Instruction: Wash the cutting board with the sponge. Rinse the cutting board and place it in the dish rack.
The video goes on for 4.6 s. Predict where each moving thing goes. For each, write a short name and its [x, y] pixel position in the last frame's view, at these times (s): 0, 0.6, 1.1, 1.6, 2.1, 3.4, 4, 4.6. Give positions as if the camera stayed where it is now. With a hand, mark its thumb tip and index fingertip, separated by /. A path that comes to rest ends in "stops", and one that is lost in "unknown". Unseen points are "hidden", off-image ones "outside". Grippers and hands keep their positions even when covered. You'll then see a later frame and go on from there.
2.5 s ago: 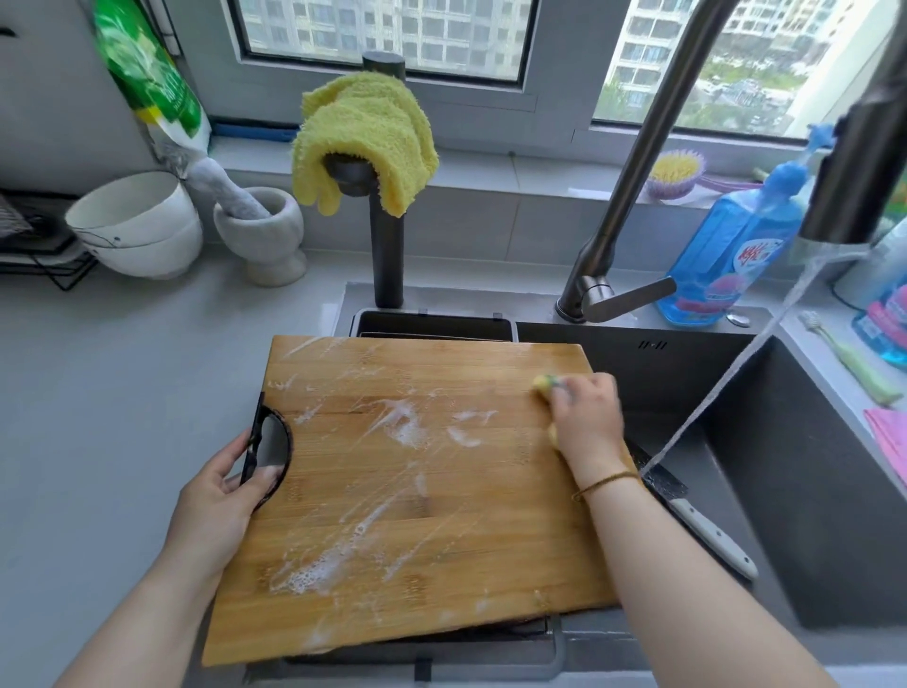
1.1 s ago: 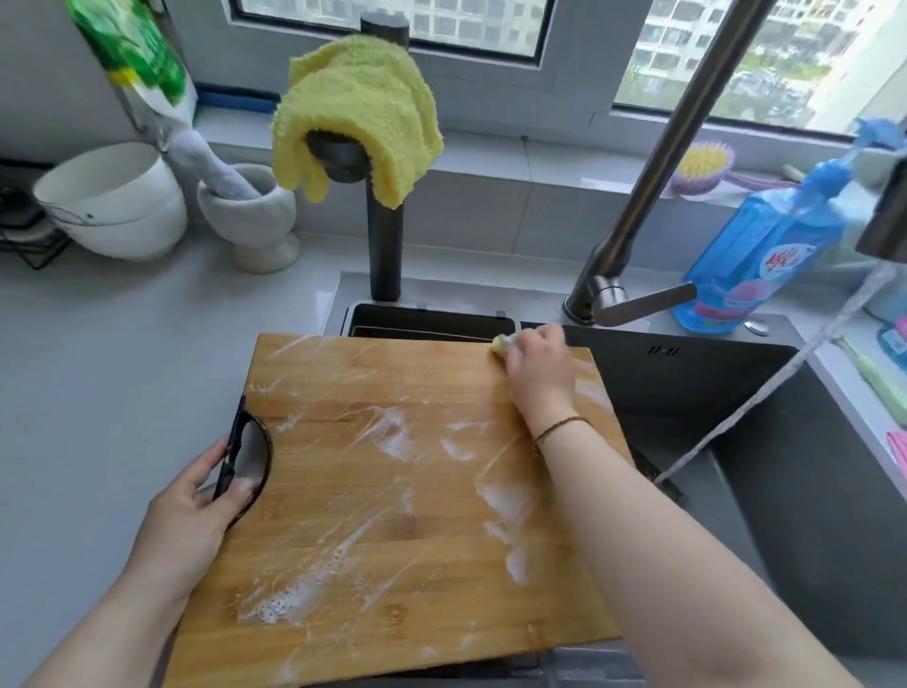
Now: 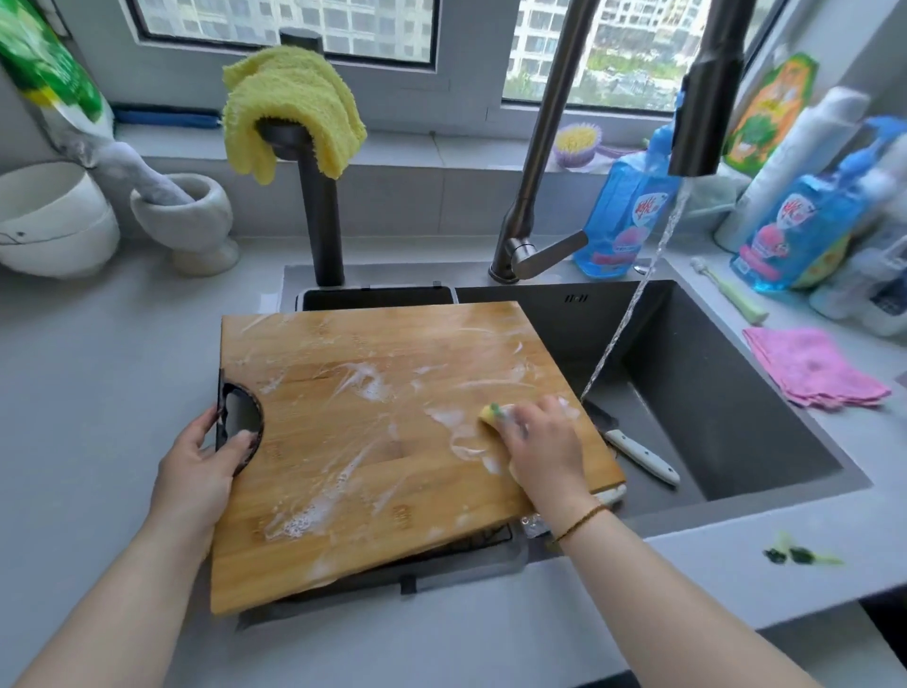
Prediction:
bamboo cutting board with black handle: [393, 426] [394, 430] [397, 431] [411, 421] [522, 403] [601, 366] [614, 354] [630, 352]
yellow sponge cloth: [496, 416] [669, 564] [652, 558] stops
left hand: [252, 423]/[220, 394] [256, 418]/[264, 404] [266, 425]/[272, 402] [276, 411]/[273, 386] [449, 394]/[445, 358] [551, 380]/[551, 320] [571, 350]/[577, 315] [599, 360]/[596, 309]
right hand: [501, 406]/[505, 413] [679, 527]/[666, 529] [723, 506]/[717, 489] [561, 399]/[565, 416] [650, 397]/[642, 409] [603, 338]/[609, 334] [607, 393]/[607, 393] [623, 364]/[627, 371]

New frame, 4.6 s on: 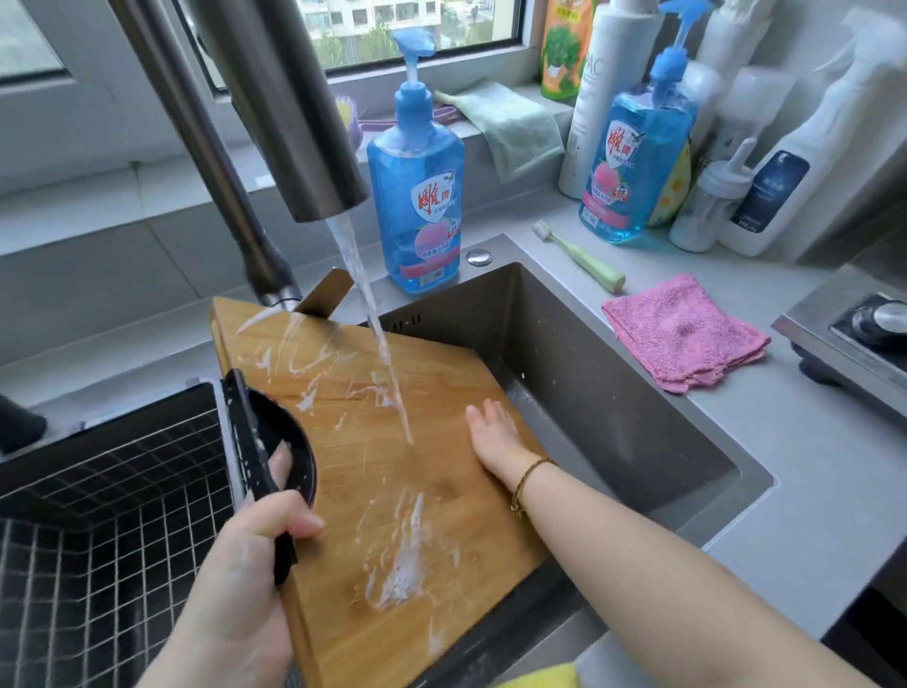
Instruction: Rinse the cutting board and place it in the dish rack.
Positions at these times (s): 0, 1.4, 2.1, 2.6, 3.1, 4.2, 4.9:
bamboo cutting board with black handle: [394, 475] [422, 497] [409, 502] [391, 505] [374, 507] [357, 512] [432, 352]
left hand: [336, 522]/[331, 420] [331, 526]/[363, 393] [273, 680]/[351, 463] unknown
right hand: [467, 405]/[485, 399] [381, 329]/[409, 278] [451, 346]/[477, 330] [400, 392]/[421, 370] [436, 355]/[462, 345] [364, 283]/[389, 239] [400, 377]/[418, 341]

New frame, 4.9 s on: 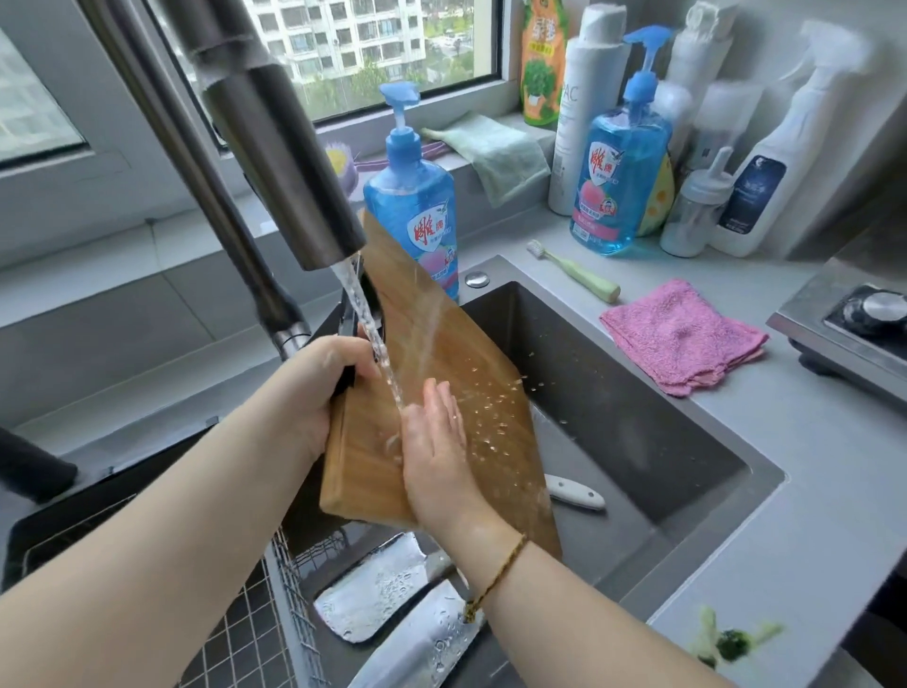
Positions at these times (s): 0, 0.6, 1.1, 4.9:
bamboo cutting board with black handle: [437, 376] [445, 379] [413, 438] [464, 498]
left hand: [379, 384]/[402, 369] [372, 396]/[406, 375] [366, 428]/[382, 383] [264, 596]/[295, 581]
right hand: [409, 401]/[424, 366] [407, 398]/[422, 366] [453, 435]/[469, 426] [606, 345]/[619, 338]

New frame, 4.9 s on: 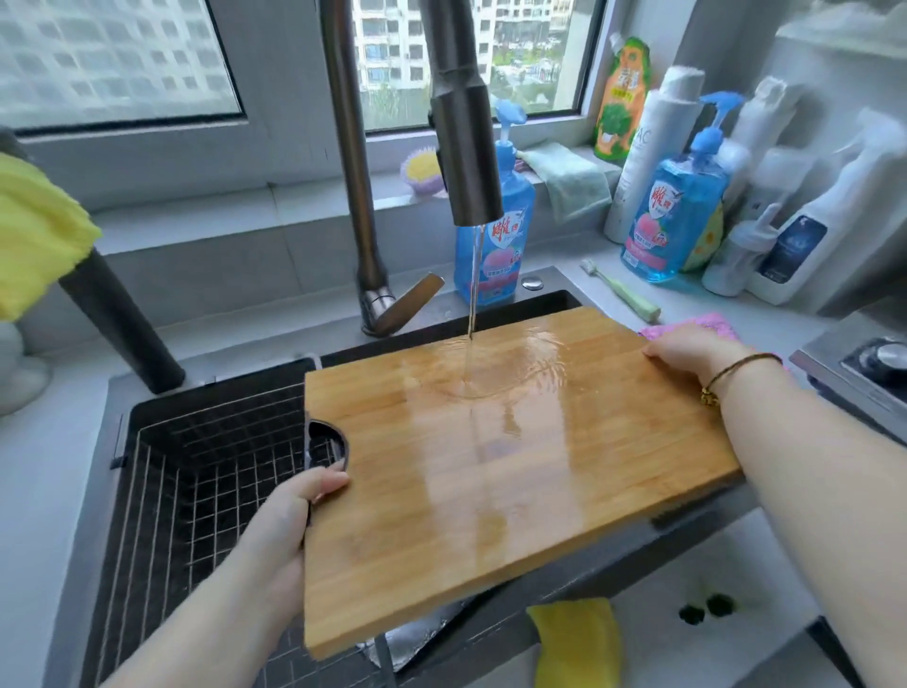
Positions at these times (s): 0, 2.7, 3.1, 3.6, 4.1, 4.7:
bamboo cutting board with black handle: [513, 443] [427, 479] [424, 431] [472, 407] [496, 420] [458, 441]
left hand: [358, 476]/[379, 472] [218, 428]/[295, 416] [276, 483]/[326, 394] [426, 411]/[457, 361] [461, 419]/[489, 357] [399, 443]/[450, 365]
right hand: [647, 344]/[657, 344] [631, 425]/[600, 404] [547, 364]/[555, 356] [493, 335]/[503, 331] [502, 299]/[507, 296] [460, 327]/[477, 306]

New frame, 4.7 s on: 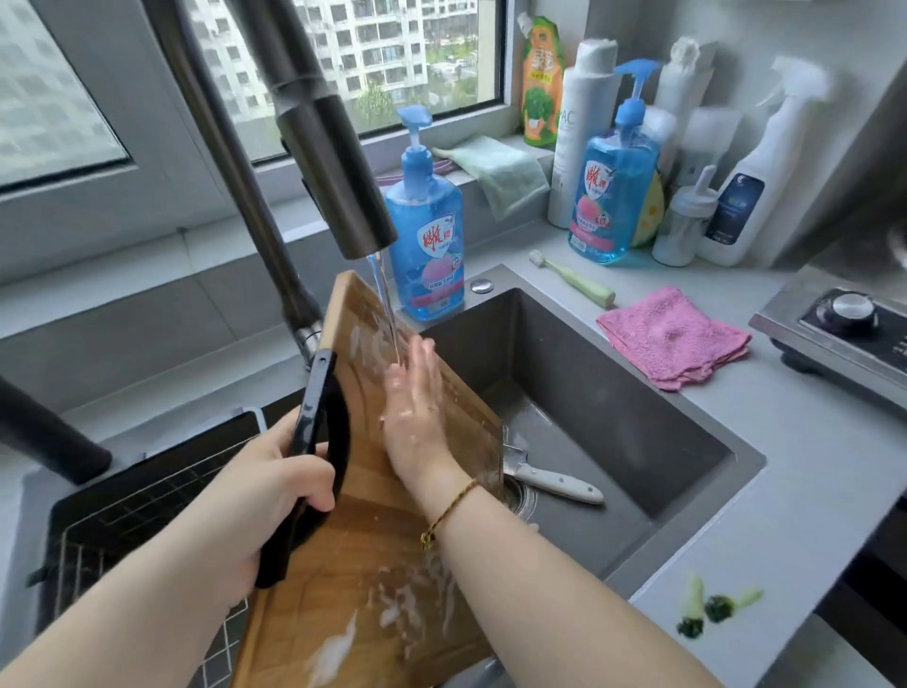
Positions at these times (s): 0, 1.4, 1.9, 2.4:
bamboo cutting board with black handle: [390, 504] [374, 444] [371, 437] [386, 446]
left hand: [317, 524]/[370, 416] [232, 502]/[299, 336] [274, 459]/[305, 360] [283, 470]/[330, 364]

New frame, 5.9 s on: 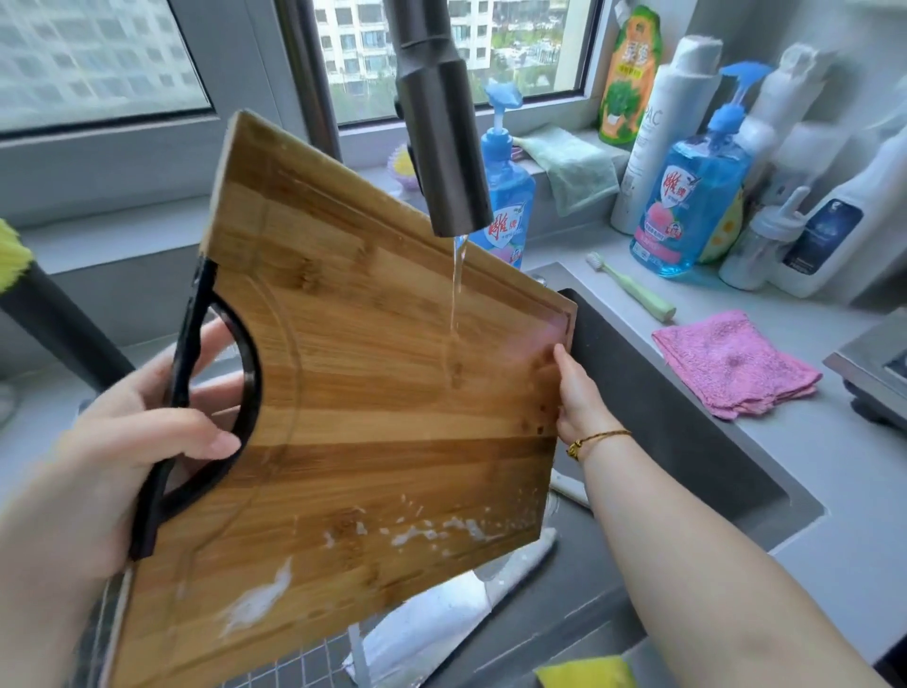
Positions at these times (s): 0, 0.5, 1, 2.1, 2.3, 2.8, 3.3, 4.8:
bamboo cutting board with black handle: [404, 397] [379, 409] [389, 429] [431, 402] [444, 418] [517, 388] [568, 388] [649, 425]
right hand: [551, 346]/[526, 349] [532, 312]/[522, 313] [560, 379]/[541, 404] [549, 373]/[587, 358] [600, 341]/[595, 366] [685, 286]/[681, 320] [733, 266]/[739, 292] [853, 285]/[854, 291]

